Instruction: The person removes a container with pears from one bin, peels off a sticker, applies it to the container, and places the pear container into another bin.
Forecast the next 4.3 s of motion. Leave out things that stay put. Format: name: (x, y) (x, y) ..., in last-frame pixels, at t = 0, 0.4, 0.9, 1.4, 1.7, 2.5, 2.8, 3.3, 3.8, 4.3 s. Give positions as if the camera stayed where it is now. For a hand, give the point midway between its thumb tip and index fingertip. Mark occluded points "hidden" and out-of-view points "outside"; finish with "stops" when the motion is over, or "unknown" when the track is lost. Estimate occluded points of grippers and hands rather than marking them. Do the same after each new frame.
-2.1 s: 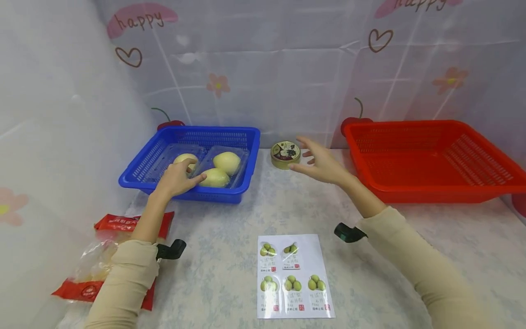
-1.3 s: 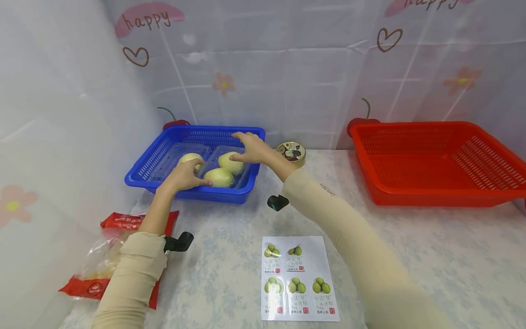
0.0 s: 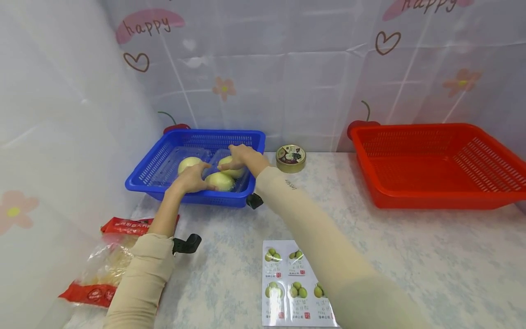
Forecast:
clear plastic container with two pears: (227, 171) (228, 172) (229, 171) (228, 172) (226, 172) (225, 168) (225, 168) (233, 147) (267, 144) (300, 161)
left hand: (216, 176) (219, 175) (220, 176) (220, 176) (218, 178) (212, 178) (211, 176) (208, 153) (238, 154) (269, 164)
right hand: (227, 157) (227, 155) (229, 151) (227, 151) (229, 148) (230, 151) (231, 153) (255, 129) (299, 132) (332, 155)

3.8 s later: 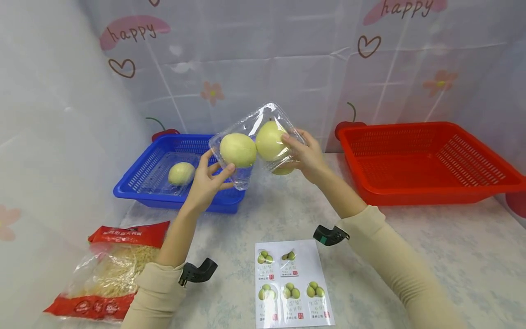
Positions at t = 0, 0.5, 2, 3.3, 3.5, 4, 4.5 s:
clear plastic container with two pears: (256, 146) (288, 163) (298, 203) stops
left hand: (227, 157) (258, 166) (274, 200) (276, 241) (279, 249) (278, 263) (277, 263)
right hand: (287, 134) (320, 155) (328, 208) (321, 232) (304, 247) (287, 256) (283, 258)

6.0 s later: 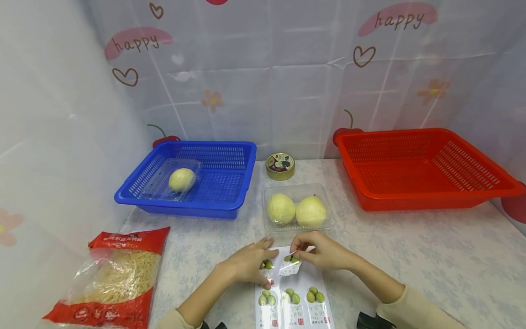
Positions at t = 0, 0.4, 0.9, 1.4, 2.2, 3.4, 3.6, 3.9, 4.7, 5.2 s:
pear label sticker: (290, 264) (295, 253) (301, 214) (299, 199) (300, 197) (297, 199) stops
right hand: (296, 257) (301, 246) (313, 206) (307, 191) (303, 190) (298, 199) (297, 200) (297, 200) (305, 204) (308, 216)

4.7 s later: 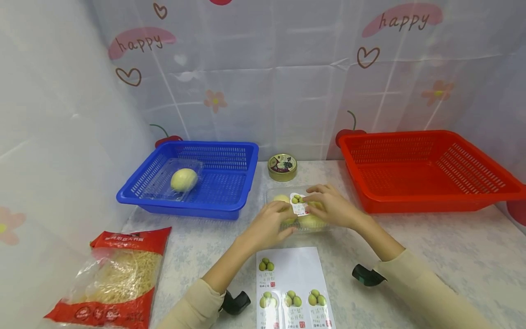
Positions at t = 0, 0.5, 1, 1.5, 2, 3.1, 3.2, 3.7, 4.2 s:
left hand: (299, 224) (299, 226) (293, 218) (300, 206) (298, 204) (273, 199) (273, 199) (276, 197) (280, 196)
right hand: (307, 205) (311, 218) (320, 222) (324, 219) (324, 221) (331, 218) (331, 218) (335, 213) (334, 219)

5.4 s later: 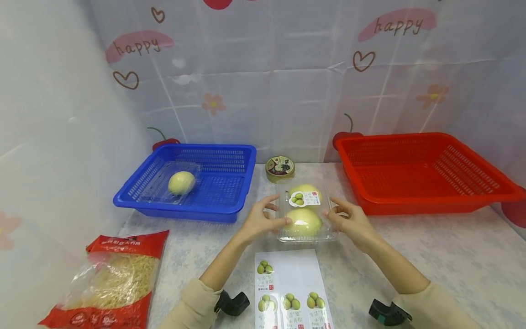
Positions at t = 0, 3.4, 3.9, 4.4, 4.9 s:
clear plastic container with two pears: (304, 213) (387, 176) (382, 176) stops
pear label sticker: (304, 198) (384, 160) (384, 164) (380, 168) (380, 168)
left hand: (287, 207) (386, 166) (395, 174) (384, 172) (305, 163)

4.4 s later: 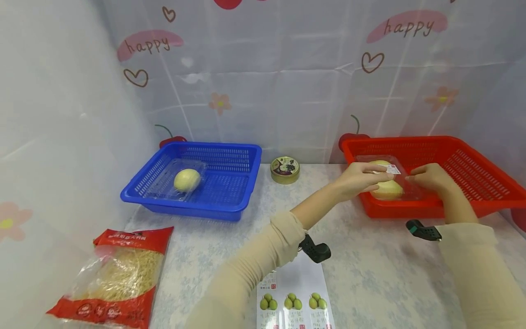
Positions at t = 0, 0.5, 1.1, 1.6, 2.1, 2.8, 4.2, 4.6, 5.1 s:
clear plastic container with one pear: (177, 180) (177, 180) (177, 180) (177, 180) (177, 180) (177, 180) (189, 180) (193, 174) (201, 163)
left hand: (391, 175) (311, 163) (221, 140) (186, 151) (168, 158) (161, 166) (176, 177) (177, 168) (185, 155)

